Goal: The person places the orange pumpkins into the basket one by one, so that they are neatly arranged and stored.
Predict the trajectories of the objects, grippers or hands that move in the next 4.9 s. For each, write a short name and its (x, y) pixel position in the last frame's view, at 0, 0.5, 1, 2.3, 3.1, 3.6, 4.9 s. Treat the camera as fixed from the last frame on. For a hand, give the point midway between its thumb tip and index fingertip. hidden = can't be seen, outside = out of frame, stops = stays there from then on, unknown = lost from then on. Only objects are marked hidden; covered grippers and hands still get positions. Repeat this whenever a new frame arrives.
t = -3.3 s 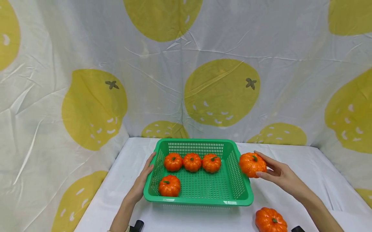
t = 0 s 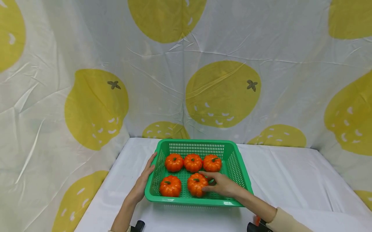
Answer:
small orange pumpkin: (258, 220) (258, 220) (258, 220) (258, 220) (286, 230) (290, 227) (243, 177)
right hand: (204, 183) (203, 185) (205, 179) (281, 223) (280, 222) (284, 217) (242, 171)

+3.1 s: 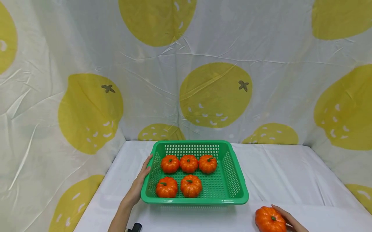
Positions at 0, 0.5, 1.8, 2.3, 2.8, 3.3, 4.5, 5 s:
small orange pumpkin: (270, 221) (274, 218) (230, 173) (216, 171) (212, 180) (213, 184) (211, 184) hidden
right hand: (274, 218) (279, 213) (237, 169) (222, 168) (215, 178) stops

